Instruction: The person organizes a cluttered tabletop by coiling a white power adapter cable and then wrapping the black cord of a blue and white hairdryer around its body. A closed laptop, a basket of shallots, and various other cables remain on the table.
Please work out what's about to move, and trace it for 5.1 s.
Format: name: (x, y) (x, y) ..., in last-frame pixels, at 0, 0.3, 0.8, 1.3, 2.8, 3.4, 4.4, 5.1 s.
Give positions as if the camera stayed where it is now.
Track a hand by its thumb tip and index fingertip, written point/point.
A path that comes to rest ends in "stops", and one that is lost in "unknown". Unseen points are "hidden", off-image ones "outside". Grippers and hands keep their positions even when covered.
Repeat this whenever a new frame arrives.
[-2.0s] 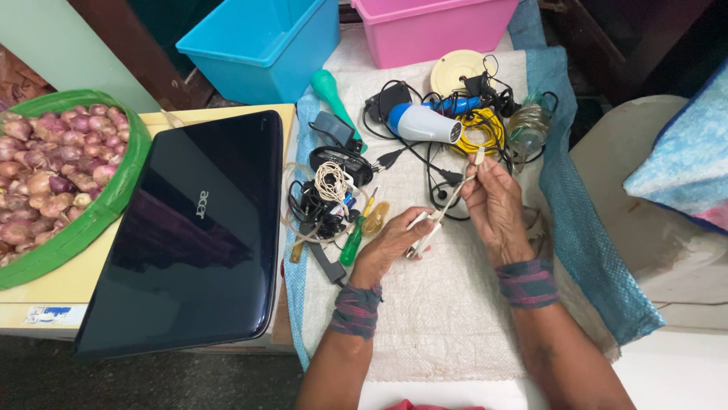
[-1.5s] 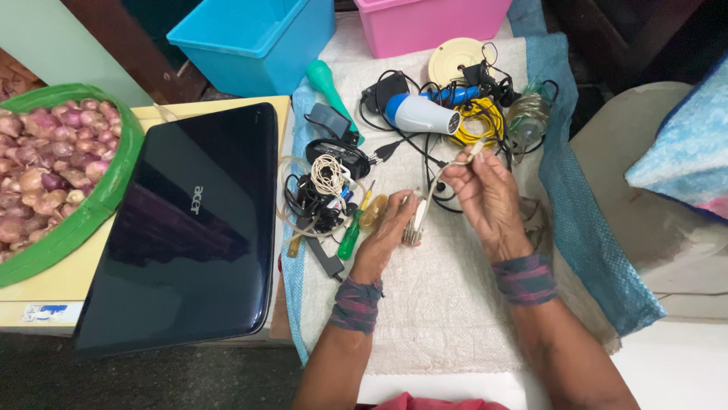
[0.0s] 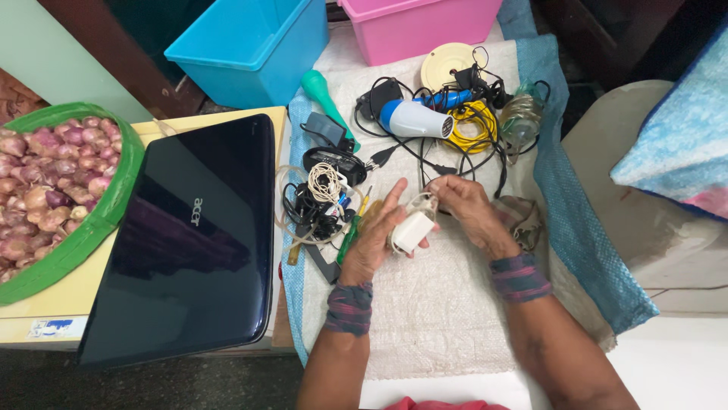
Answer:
white power adapter with cable: (412, 231) (405, 215) (399, 211) (393, 208) (398, 206) (391, 204) (389, 203) (388, 198)
left hand: (403, 205)/(405, 179) (391, 195)/(394, 177) (379, 184)/(392, 172) (389, 194)/(393, 177) (400, 194)/(390, 175) (393, 191)/(383, 172) (394, 193)/(380, 173) (398, 191)/(375, 170)
right hand: (434, 186)/(426, 193) (422, 194)/(419, 203) (424, 195)/(421, 197) (420, 200)/(415, 209) (422, 195)/(421, 194) (415, 202)/(411, 204) (406, 203)/(403, 208) (408, 214)/(415, 186)

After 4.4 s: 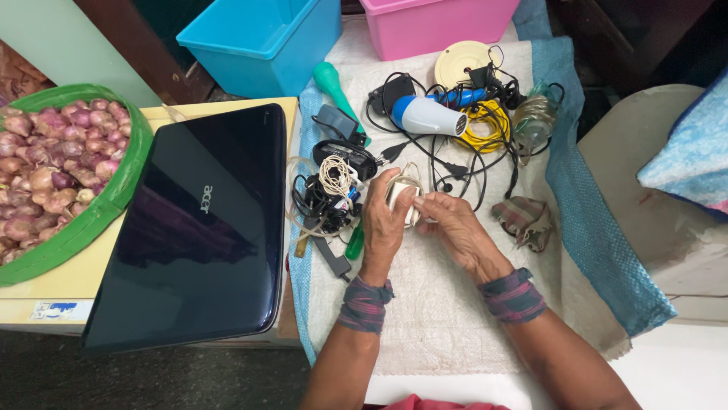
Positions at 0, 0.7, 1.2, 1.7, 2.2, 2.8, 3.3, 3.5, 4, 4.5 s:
white power adapter with cable: (404, 199) (404, 195) (397, 190) (401, 195) (402, 191) (409, 193) (406, 193) (399, 193) (409, 192) (431, 180)
left hand: (411, 189)/(396, 169) (414, 188)/(391, 166) (409, 183)/(380, 162) (391, 181)/(388, 169) (389, 182)/(389, 176) (399, 185)/(392, 175) (392, 185)/(388, 172) (385, 181)/(392, 174) (378, 179)/(393, 171) (400, 193)/(401, 178)
right hand: (421, 201)/(418, 206) (423, 212)/(429, 185) (415, 207)/(416, 222) (403, 220)/(405, 203) (421, 206)/(407, 202) (416, 209)/(406, 198) (409, 218)/(407, 184) (411, 223)/(413, 187) (427, 200)/(416, 197) (446, 182)/(438, 184)

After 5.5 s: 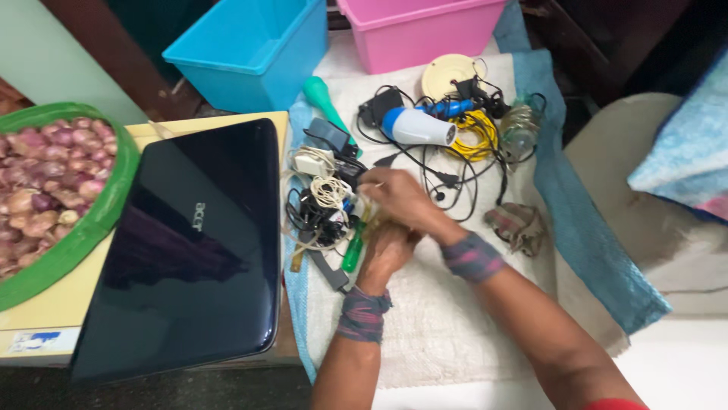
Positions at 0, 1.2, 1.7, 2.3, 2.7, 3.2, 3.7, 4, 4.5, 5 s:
blue and white hairdryer: (415, 126) (421, 144) (374, 191) (411, 194) (356, 183) (375, 191) (380, 191) (358, 182) (341, 187) (413, 196)
left hand: (418, 233)/(409, 224) (401, 199)/(389, 175) (387, 208)/(369, 175) (420, 224)/(394, 178) (382, 199)/(331, 173) (380, 207)/(371, 177) (388, 214)/(371, 174) (382, 204)/(337, 176) (354, 199)/(316, 179) (377, 210)/(379, 175)
right hand: (368, 186)/(367, 179) (440, 181)/(454, 153) (421, 224)/(430, 201) (498, 180)/(491, 182) (482, 223)/(479, 239) (474, 215)/(476, 176) (510, 178)/(500, 186) (462, 243)/(456, 244) (506, 188)/(503, 188) (438, 204)/(451, 164)

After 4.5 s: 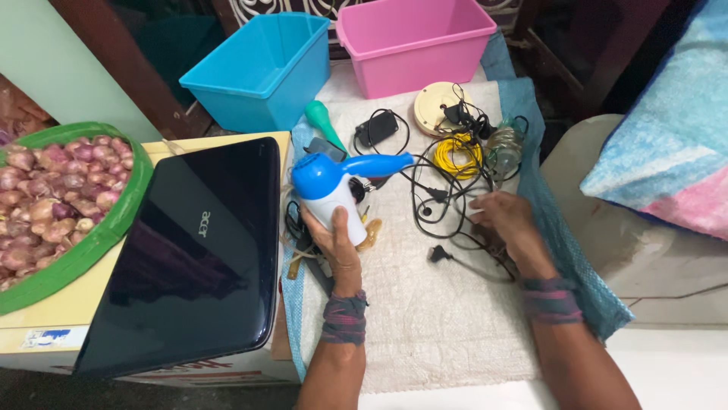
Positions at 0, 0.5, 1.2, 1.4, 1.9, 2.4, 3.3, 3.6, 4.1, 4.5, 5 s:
blue and white hairdryer: (330, 198) (395, 205) (391, 177) (391, 177) (408, 172) (385, 177) (394, 184) (371, 187) (375, 189) (366, 188) (389, 195)
left hand: (340, 207)/(306, 190) (361, 217)/(364, 187) (395, 212)/(380, 193) (398, 215)/(380, 188) (407, 217)/(390, 186) (431, 235)/(399, 192) (377, 214)/(376, 196) (352, 213)/(367, 202) (356, 213)/(375, 197) (351, 217)/(371, 205) (367, 212)/(385, 205)
right hand: (486, 199)/(484, 199) (418, 212)/(429, 175) (422, 204)/(405, 202) (420, 201)/(402, 203) (416, 208)/(408, 206) (436, 204)/(417, 195) (391, 242)/(398, 206) (380, 255)/(393, 214) (381, 255)/(389, 215) (390, 241)/(389, 228) (397, 229)/(384, 247)

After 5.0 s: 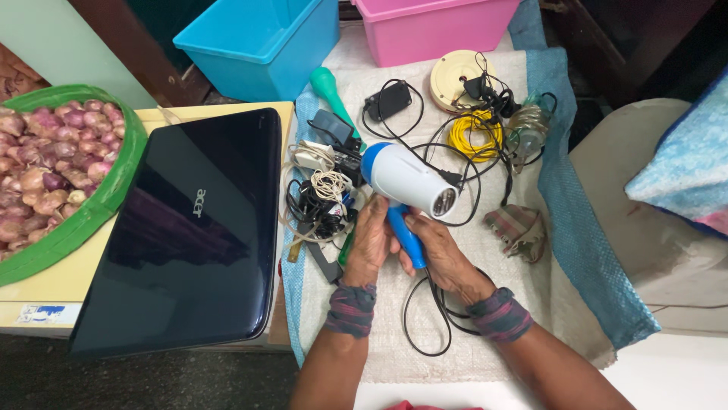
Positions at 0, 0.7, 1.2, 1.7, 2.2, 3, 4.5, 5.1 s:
blue and white hairdryer: (403, 178) (408, 177) (421, 186) (413, 188) (459, 174) (459, 180) (456, 175) (450, 183)
left hand: (377, 196)/(397, 187) (384, 190)/(399, 187) (391, 194)/(405, 195) (385, 190)/(389, 182) (425, 222)/(417, 207) (409, 217)/(418, 203) (407, 200)/(434, 216) (434, 215)/(439, 224)
right hand: (410, 216)/(394, 233) (415, 212)/(398, 228) (412, 213)/(396, 223) (466, 182)/(443, 177) (461, 196)/(463, 170) (469, 200)/(463, 174) (454, 206)/(451, 183) (459, 190)/(450, 185)

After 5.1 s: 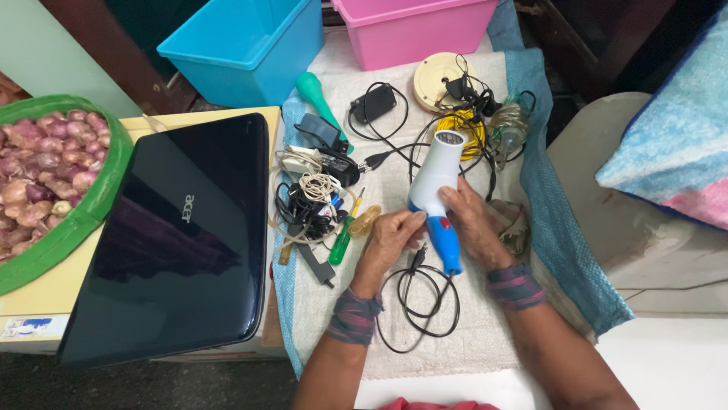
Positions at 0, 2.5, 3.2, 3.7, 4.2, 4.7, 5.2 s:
blue and white hairdryer: (437, 182) (281, 195) (308, 197) (362, 193) (373, 201) (301, 190) (279, 199)
left hand: (422, 214)/(427, 223) (320, 212)/(256, 210) (324, 218)/(291, 204) (390, 214)/(332, 177) (359, 217)/(364, 183) (323, 209)/(283, 198) (301, 220)/(259, 208)
right hand: (446, 189)/(437, 185) (467, 53)/outside (417, 187)/(411, 175) (413, 218)/(415, 217) (434, 204)/(431, 195) (414, 233)/(418, 232) (549, 132)/(542, 138)

